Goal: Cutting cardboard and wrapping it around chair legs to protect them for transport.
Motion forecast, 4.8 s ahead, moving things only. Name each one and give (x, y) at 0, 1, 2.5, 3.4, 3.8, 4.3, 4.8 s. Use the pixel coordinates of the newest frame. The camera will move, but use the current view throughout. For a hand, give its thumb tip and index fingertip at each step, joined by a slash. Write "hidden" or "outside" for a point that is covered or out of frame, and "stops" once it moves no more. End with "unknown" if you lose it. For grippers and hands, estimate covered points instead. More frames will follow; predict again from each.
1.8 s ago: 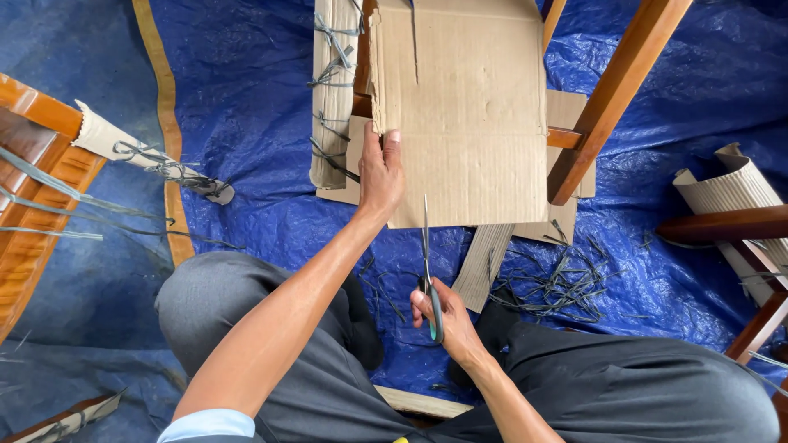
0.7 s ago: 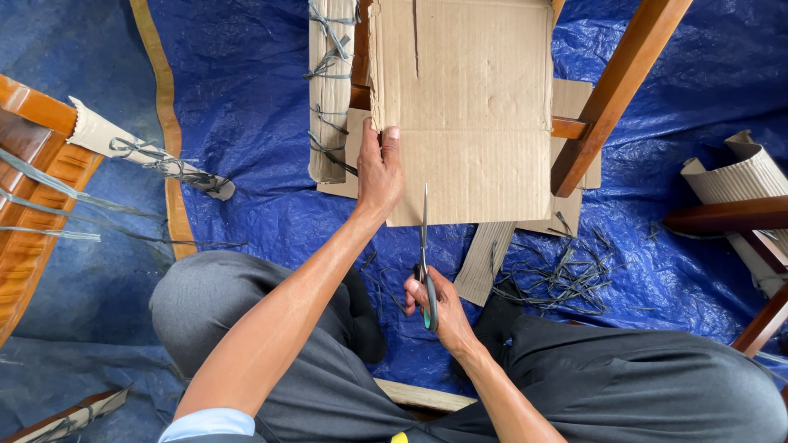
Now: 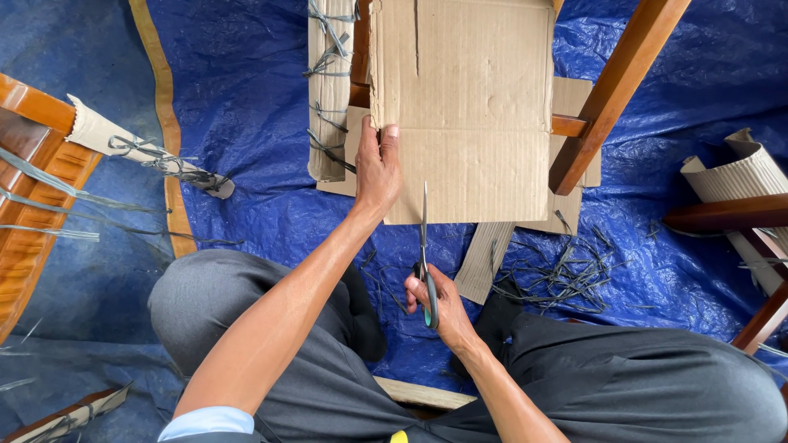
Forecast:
large creased cardboard sheet: (463, 102) (464, 105) (471, 114) stops
left hand: (392, 124)/(391, 119) (394, 127)/(393, 130) (400, 138)/(399, 134) (401, 139)/(400, 138) (403, 144)/(401, 140) stops

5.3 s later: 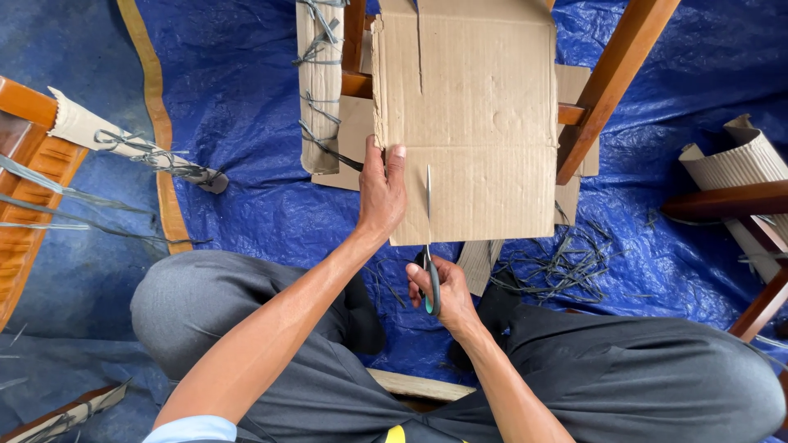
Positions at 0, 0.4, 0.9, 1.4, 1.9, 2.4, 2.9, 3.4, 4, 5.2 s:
scissors with grey and teal handles: (428, 250) (433, 249) (425, 286) (457, 292) (449, 245) (446, 234) (441, 235) (440, 231) (441, 232) (463, 262)
large creased cardboard sheet: (465, 117) (470, 118) (479, 117) (475, 113) (479, 110) (482, 111) (484, 112) (483, 114) (490, 119) (490, 120)
left hand: (400, 147)/(395, 140) (403, 149)/(396, 143) (416, 155)/(408, 145) (412, 151)/(408, 146) (417, 154)/(405, 171) (420, 159)/(410, 175) (420, 160)/(409, 177) (421, 164)/(409, 182) (423, 161)/(418, 164) (424, 156)/(411, 184)
right hand: (410, 266)/(413, 279) (412, 263)/(417, 279) (413, 297)/(409, 315) (450, 312)/(448, 334) (437, 259)/(431, 283) (433, 248)/(421, 270) (423, 248)/(421, 268) (423, 246)/(419, 269) (421, 246)/(418, 268) (458, 278)/(451, 311)

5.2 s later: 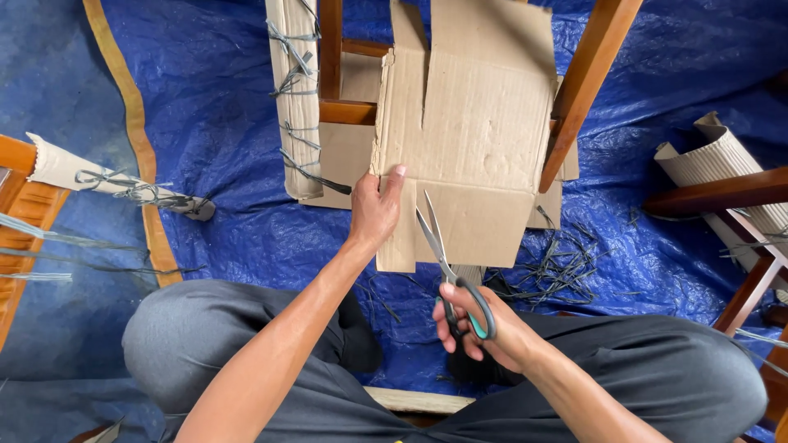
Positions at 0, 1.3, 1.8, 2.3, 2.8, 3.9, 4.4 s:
scissors with grey and teal handles: (448, 271) (431, 236) (429, 237) (428, 239) (430, 233) (433, 227) (431, 225)
large creased cardboard sheet: (465, 130) (473, 139) (473, 140) (474, 143) (476, 147) (479, 145) (484, 147)
left hand: (403, 169)/(393, 196) (412, 179)/(405, 209) (409, 179)/(404, 210) (409, 181)/(404, 209) (412, 184)/(415, 196) (412, 191)/(413, 208) (412, 192)/(415, 203)
right hand: (444, 288)/(440, 321) (417, 249)/(408, 268) (419, 249)/(410, 275) (416, 249)/(408, 275) (416, 245)/(411, 273) (416, 239)/(415, 261) (415, 238)/(419, 264)

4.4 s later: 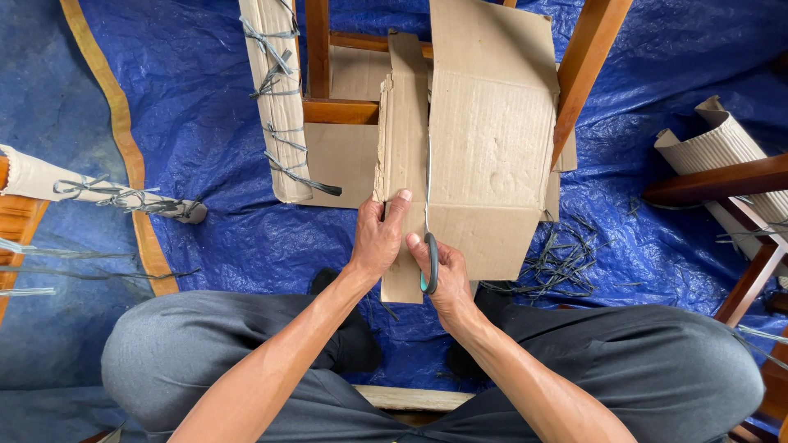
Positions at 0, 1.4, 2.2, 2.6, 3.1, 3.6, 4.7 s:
scissors with grey and teal handles: (427, 224) (433, 214) (433, 214) (432, 214) (424, 218) (406, 277) (407, 307)
large creased cardboard sheet: (480, 144) (487, 137) (486, 139) (487, 140) (483, 187) stops
narrow cardboard strip: hidden hidden hidden hidden (393, 169) (374, 132) (471, 161)
left hand: (407, 192)/(411, 202) (410, 204)/(417, 207) (410, 209)/(417, 214) (410, 210)/(418, 212) (401, 209)/(407, 206) (379, 182)/(373, 174) (452, 243)/(444, 195)
right hand: (412, 238)/(416, 264) (417, 230)/(414, 246) (418, 228)/(410, 242) (417, 228)/(409, 243) (411, 232)/(415, 249) (390, 293)/(406, 295) (476, 186)/(465, 196)

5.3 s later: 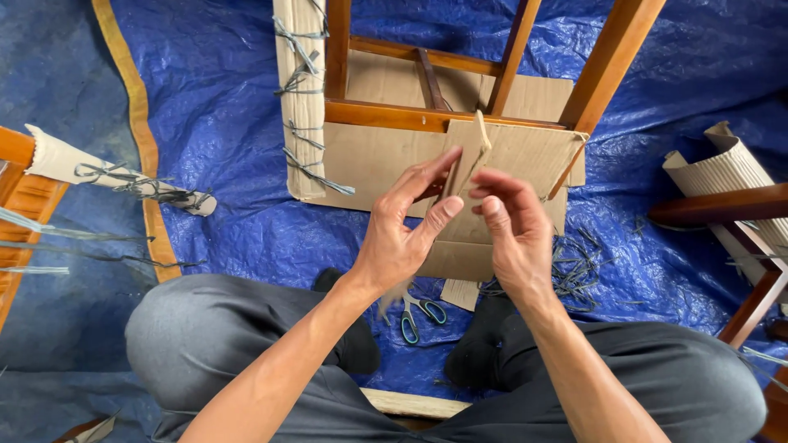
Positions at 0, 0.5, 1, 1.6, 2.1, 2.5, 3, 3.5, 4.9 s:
narrow cardboard strip: (456, 191) (484, 203) (478, 213) (476, 213) (475, 215) (475, 215) (476, 218) (471, 218) (462, 213)
left hand: (460, 202)/(454, 149) (466, 218)/(473, 188) (472, 218)/(470, 206) (470, 222)/(466, 208) (470, 224)/(470, 204) (472, 227)/(473, 208) (469, 226)/(473, 209) (465, 222)/(464, 206) (459, 223)/(436, 222)
right hand: (484, 200)/(480, 178) (469, 216)/(500, 161) (458, 225)/(487, 170) (461, 229)/(481, 175) (461, 232)/(479, 174) (461, 236)/(479, 175) (461, 238)/(478, 178) (459, 240)/(474, 180) (469, 225)/(471, 217)

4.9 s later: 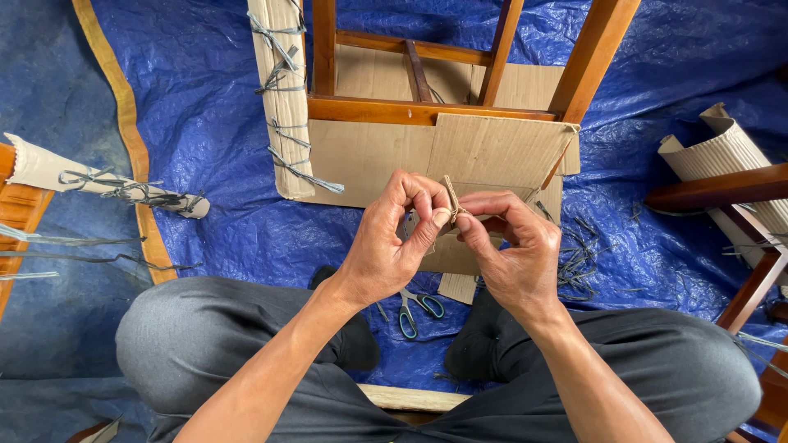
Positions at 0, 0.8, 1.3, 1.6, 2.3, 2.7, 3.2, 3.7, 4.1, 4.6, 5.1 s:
narrow cardboard strip: (452, 207) (455, 208) (459, 211) (455, 209) (459, 211) (447, 205) (445, 203) (449, 203) (457, 202) (436, 208) (434, 196)
left hand: (448, 216)/(425, 217) (450, 220)/(443, 214) (452, 225)/(444, 219) (446, 219)/(439, 213) (451, 220)/(441, 220) (450, 213)/(433, 218) (442, 207)/(430, 218) (440, 208)/(425, 217) (441, 211)/(428, 219) (437, 214)/(428, 210) (437, 214)/(433, 209)
right hand: (460, 219)/(461, 210) (464, 214)/(470, 209) (465, 215)/(473, 215) (457, 215)/(466, 203) (469, 209)/(473, 213) (456, 212)/(464, 214) (449, 213)/(454, 200) (452, 211)/(456, 202) (470, 200)/(462, 208) (451, 212)/(450, 212) (448, 210)/(450, 198)

